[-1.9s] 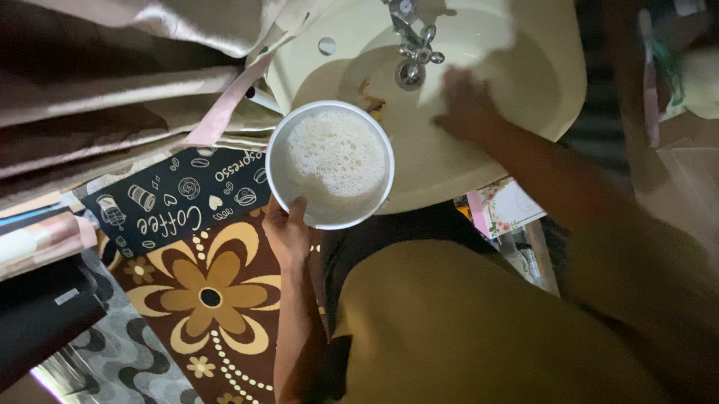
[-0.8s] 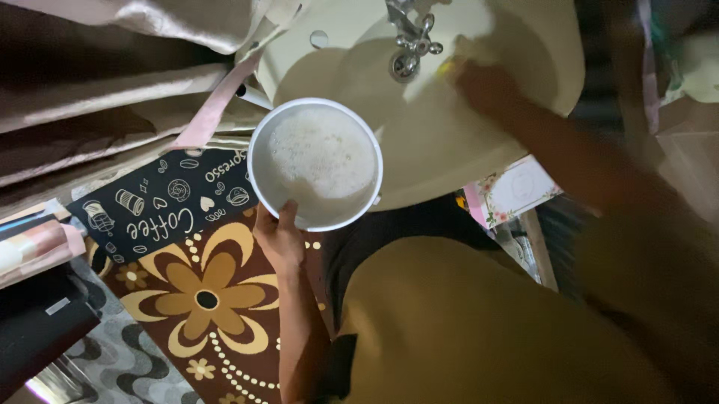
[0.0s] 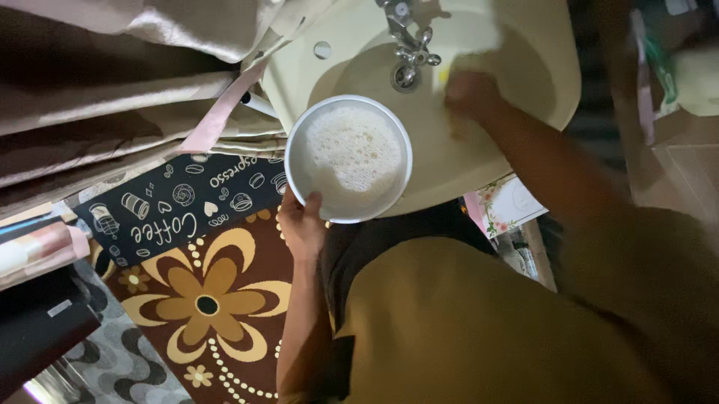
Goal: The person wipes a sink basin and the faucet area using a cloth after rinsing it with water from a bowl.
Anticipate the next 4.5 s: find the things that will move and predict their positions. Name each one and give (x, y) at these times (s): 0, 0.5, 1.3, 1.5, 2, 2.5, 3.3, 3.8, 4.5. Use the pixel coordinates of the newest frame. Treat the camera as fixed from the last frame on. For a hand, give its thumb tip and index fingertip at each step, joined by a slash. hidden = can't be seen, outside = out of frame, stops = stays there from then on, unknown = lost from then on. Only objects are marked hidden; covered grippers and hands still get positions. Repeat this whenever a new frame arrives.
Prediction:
white bowl of soapy water: (348, 159) (361, 158) (364, 157) (369, 156) (368, 157) (369, 159) (371, 157) (371, 159) (309, 182)
crumpled yellow wrapper: (445, 75) (449, 63) (483, 74) (487, 57) (481, 52) (485, 57) (434, 46) hidden hidden
left hand: (315, 193)/(306, 172) (325, 190)/(316, 167) (330, 186)/(324, 165) (332, 187)/(326, 164) (332, 186)/(323, 164) (332, 190)/(323, 164) (333, 187)/(319, 161) (332, 188)/(324, 162) (286, 223)/(280, 205)
right hand: (448, 105)/(442, 83) (452, 88)/(450, 54) (479, 129)/(492, 79) (477, 104)/(490, 58) (473, 91)/(485, 53) (476, 94)/(484, 61) (441, 81)/(427, 62) (414, 95)/(409, 82) (414, 91)/(409, 74)

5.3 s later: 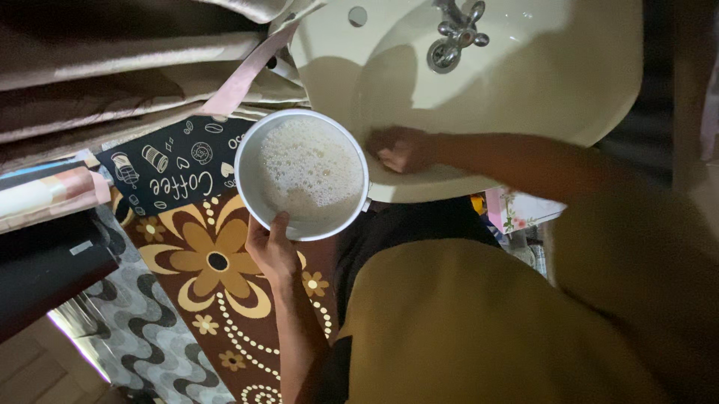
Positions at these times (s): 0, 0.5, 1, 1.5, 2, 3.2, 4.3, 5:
white bowl of soapy water: (301, 175) (302, 174) (321, 154) (338, 146) (357, 141) (390, 131) (346, 143) (305, 151)
crumpled yellow wrapper: hidden (369, 121) (430, 66) (430, 41) hidden hidden (343, 165) (301, 170)
left hand: (283, 217)/(277, 200) (281, 214)/(278, 201) (294, 194)/(290, 178) (307, 189)/(302, 168) (321, 180)/(316, 163) (345, 163)/(338, 136) (310, 186)/(300, 160) (280, 195)/(278, 178)
right hand: (382, 161)/(381, 154) (374, 145)/(372, 136) (416, 58)/(418, 55) (429, 62)/(431, 29) (439, 32)/(434, 57) (482, 43)/(473, 62) (471, 65)/(479, 16) (418, 48)/(423, 55)

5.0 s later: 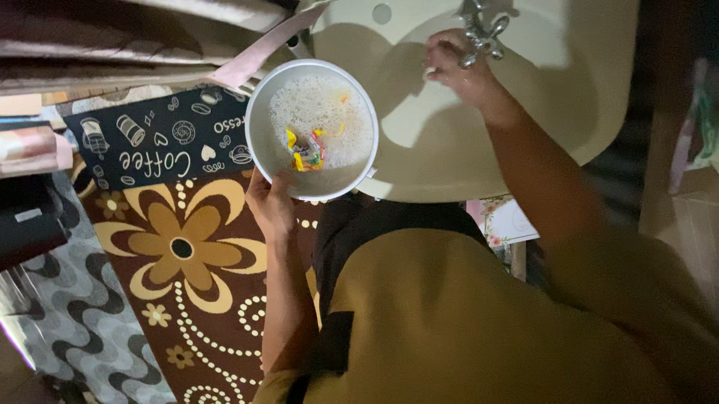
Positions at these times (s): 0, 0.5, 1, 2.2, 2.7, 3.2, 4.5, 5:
white bowl of soapy water: (311, 130) (299, 129) (315, 120) (329, 175) (342, 169) (347, 161) (336, 176) (320, 196)
crumpled yellow wrapper: (304, 149) (292, 153) (307, 151) (318, 186) (332, 183) (343, 171) (330, 189) (319, 211)
left hand: (280, 170)/(280, 153) (273, 174)/(273, 158) (280, 165)/(283, 152) (287, 196)/(293, 182) (303, 194)/(304, 178) (314, 188)/(314, 172) (305, 213)/(304, 198) (295, 235)/(293, 221)
right hand: (431, 51)/(434, 58) (401, 60)/(412, 58) (469, 180)/(487, 159) (446, 172)/(456, 158) (528, 98)/(539, 87) outside (333, 91)/(329, 32) (319, 82)/(322, 15)

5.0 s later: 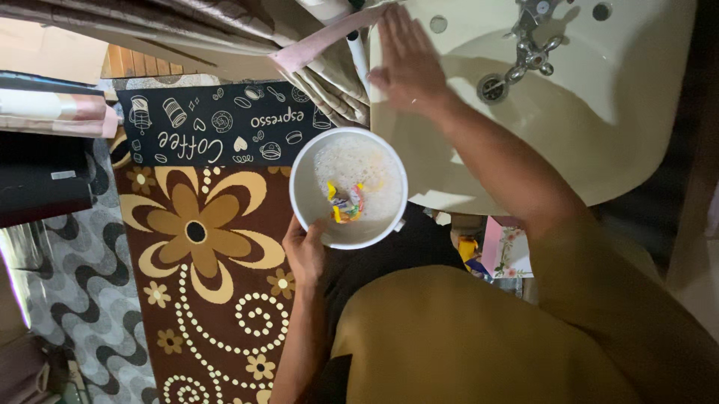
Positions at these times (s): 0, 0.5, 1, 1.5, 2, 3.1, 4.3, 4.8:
white bowl of soapy water: (348, 189) (314, 189) (330, 184) (345, 184) (363, 172) (386, 162) stops
crumpled yellow wrapper: (345, 203) (304, 207) (323, 200) (334, 197) (352, 181) (371, 176) (374, 170) (371, 169)
left hand: (318, 222)/(318, 209) (290, 222)/(290, 210) (296, 211)/(297, 195) (308, 213)/(312, 195) (329, 203)/(331, 189) (346, 194)/(341, 169) (348, 192)/(349, 165) (345, 188)/(348, 169)
right hand: (368, 81)/(383, 21) (398, 206)/(383, 185) (451, 203)/(457, 185) (467, 175)/(470, 165) (480, 62)/(485, 77) (516, 43)/(511, 70) (497, 58)/(499, 67) (502, 57)/(503, 67)

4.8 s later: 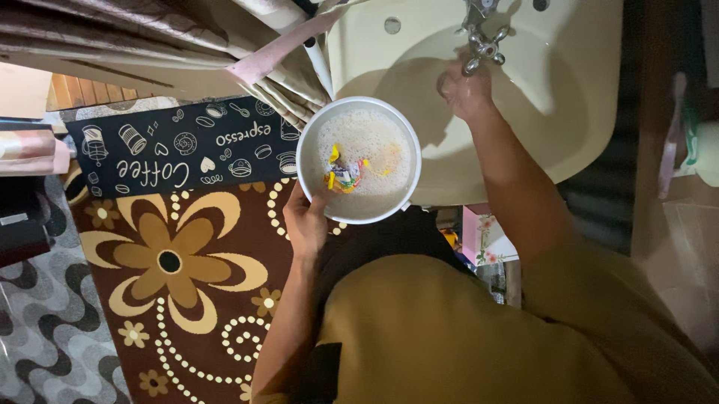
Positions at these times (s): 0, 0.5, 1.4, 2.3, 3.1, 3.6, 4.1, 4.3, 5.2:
white bowl of soapy water: (358, 160) (355, 163) (360, 169) (372, 162) (309, 187) (147, 252) (17, 251) outside outside
crumpled yellow wrapper: (344, 173) (343, 176) (347, 181) (355, 172) (293, 198) (131, 268) (13, 269) outside outside
chrome cross-shaped faucet handle: (485, 48) (485, 48) (485, 48) (492, 49) (454, 62) hidden hidden hidden hidden
left hand: (320, 194)/(321, 175) (318, 203)/(318, 178) (323, 206)/(324, 183) (332, 198)/(329, 172) (275, 226)/(271, 203) (131, 287)/(127, 273) (14, 289)/(15, 280) outside outside
right hand: (455, 52)/(458, 60) (461, 59)/(458, 68) (455, 56)/(460, 70) (466, 78)/(495, 37) unknown

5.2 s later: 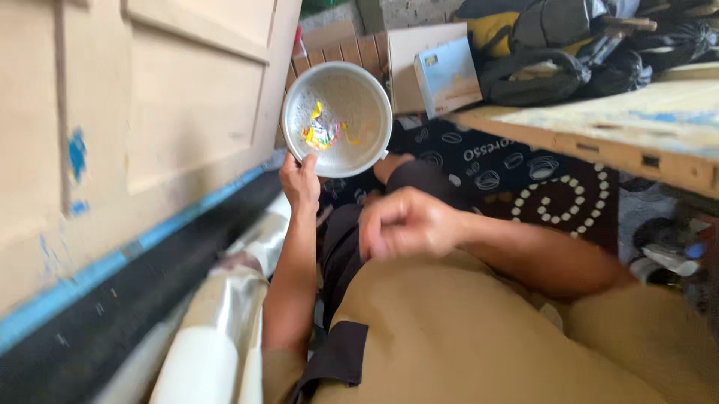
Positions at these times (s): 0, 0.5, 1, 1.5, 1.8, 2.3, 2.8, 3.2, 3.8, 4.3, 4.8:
white bowl of soapy water: (337, 119) (367, 19) outside outside outside outside outside outside outside outside outside
crumpled yellow wrapper: (320, 130) (345, 24) outside outside outside outside outside outside outside outside outside
left hand: (312, 154)/(309, 143) (331, 45)/(330, 38) outside outside outside outside outside outside outside outside outside
right hand: (382, 245)/(378, 247) (438, 101)/(441, 93) outside outside outside outside outside outside outside outside outside

